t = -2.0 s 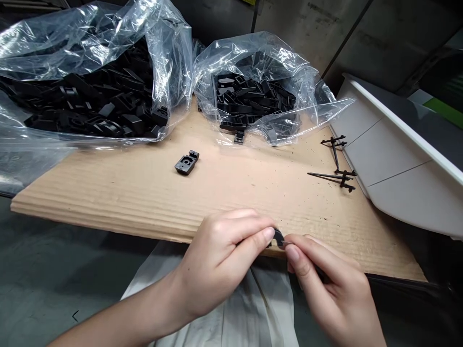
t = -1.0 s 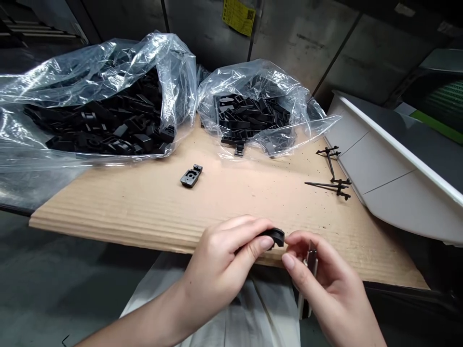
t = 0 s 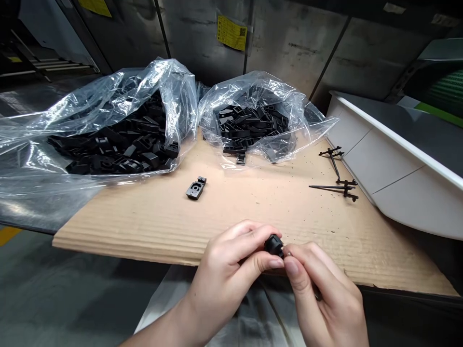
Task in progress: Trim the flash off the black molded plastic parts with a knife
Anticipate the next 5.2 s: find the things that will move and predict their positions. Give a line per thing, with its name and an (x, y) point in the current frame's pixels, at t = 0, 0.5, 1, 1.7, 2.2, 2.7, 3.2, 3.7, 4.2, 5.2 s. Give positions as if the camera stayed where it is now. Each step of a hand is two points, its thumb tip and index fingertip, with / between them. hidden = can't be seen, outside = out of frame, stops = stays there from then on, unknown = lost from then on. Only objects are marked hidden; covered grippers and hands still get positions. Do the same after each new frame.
white utility knife: (288, 254) (291, 257) (300, 245) (312, 262) (318, 275) (326, 261) (301, 270) (306, 271) (299, 272) (324, 308)
black plastic part with curved end: (273, 245) (275, 246) (275, 246) (278, 249) (278, 249) (281, 262) (284, 265) (284, 257) (284, 260) (287, 264)
left hand: (277, 249)/(286, 246) (277, 253)/(287, 249) (276, 252)/(289, 249) (281, 256)/(296, 248) (284, 260)/(298, 255) (285, 269)/(292, 268) (277, 261)/(292, 265) (279, 268)/(294, 249) (274, 267)/(297, 254) (272, 267)/(300, 253)
right hand: (285, 266)/(274, 263) (292, 271)/(279, 253) (302, 261)/(292, 258) (296, 258)/(286, 255) (299, 271)/(284, 250) (326, 274)/(307, 239) (317, 287)/(300, 260) (312, 286)/(300, 279) (303, 287)/(285, 273) (329, 309)/(301, 271)

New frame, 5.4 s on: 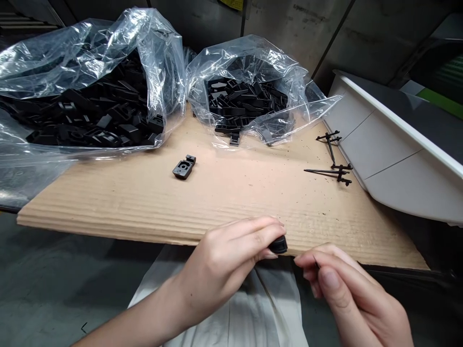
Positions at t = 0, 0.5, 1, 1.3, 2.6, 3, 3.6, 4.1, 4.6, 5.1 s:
white utility knife: (304, 273) (293, 254) (306, 273) (315, 285) (340, 236) (298, 191) (278, 195) (283, 213) (276, 217) (294, 218)
black plastic part with curved end: (278, 245) (280, 251) (280, 248) (278, 251) (261, 233) (261, 222) (261, 206) (261, 194) (259, 195) (260, 211)
left hand: (265, 246)/(291, 237) (272, 252)/(290, 242) (270, 251)/(291, 244) (272, 249)/(290, 247) (263, 240)/(268, 227) unknown
right hand: (314, 273)/(299, 267) (301, 257)/(300, 277) (286, 280)/(294, 324) (293, 256)/(288, 261) (330, 225)/(312, 222) (309, 203)/(293, 195) (290, 207)/(272, 193) (285, 227)/(276, 206) (287, 223)/(279, 210) (294, 231)/(286, 215)

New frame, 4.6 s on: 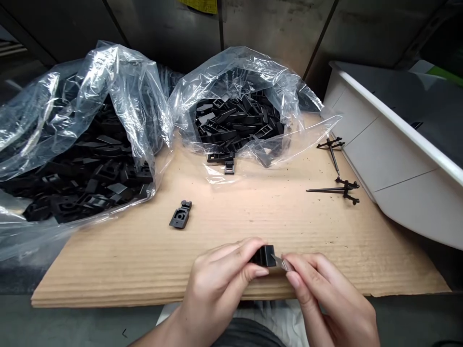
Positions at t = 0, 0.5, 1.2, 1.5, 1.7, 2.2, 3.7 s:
white utility knife: (285, 265) (304, 270) (291, 279) (338, 272) (299, 274) (292, 280) (276, 278)
black plastic part with curved end: (264, 256) (267, 266) (274, 275) (276, 288) (274, 278) (275, 277) (258, 269)
left hand: (260, 267)/(275, 253) (273, 274)/(277, 266) (281, 281)/(281, 290) (280, 289)/(286, 299) (278, 284)/(282, 291) (279, 284)/(286, 289) (257, 244)/(265, 274)
right hand: (297, 271)/(286, 257) (305, 285)/(295, 269) (302, 297)/(285, 292) (305, 269)/(294, 263) (310, 284)/(296, 281) (301, 295)/(294, 304) (284, 285)/(271, 275)

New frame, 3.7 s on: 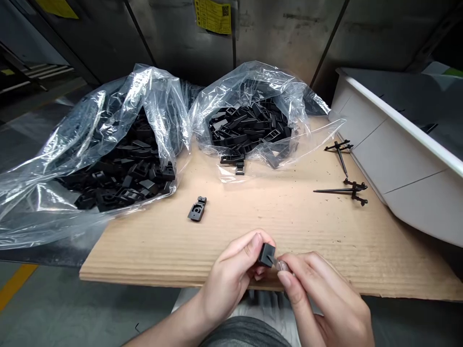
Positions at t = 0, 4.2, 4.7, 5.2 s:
white utility knife: (281, 266) (316, 237) stops
black plastic sprue: hidden (444, 161) (443, 180) (283, 206)
right hand: (289, 273)/(277, 262) outside (456, 152)/(457, 148) (304, 208)/(310, 150)

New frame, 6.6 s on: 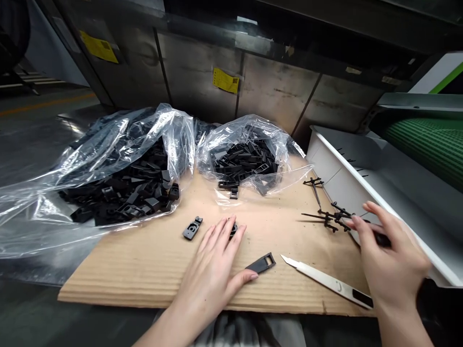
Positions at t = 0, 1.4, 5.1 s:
black plastic sprue: (341, 216) (319, 222) hidden

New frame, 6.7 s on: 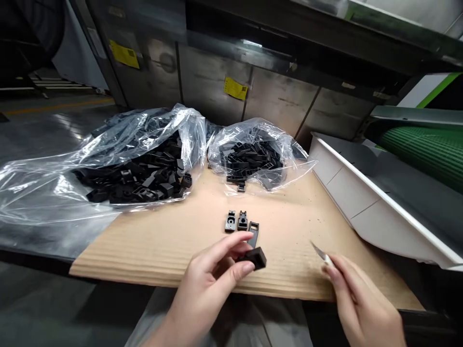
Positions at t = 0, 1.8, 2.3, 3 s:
white utility knife: (326, 258) hidden (310, 261) (292, 273)
black plastic part with curved end: (254, 257) (282, 266) (283, 275) (282, 271)
left hand: (246, 258)/(252, 238) (270, 266)/(287, 258) (271, 272)/(287, 261) (275, 269)/(288, 268)

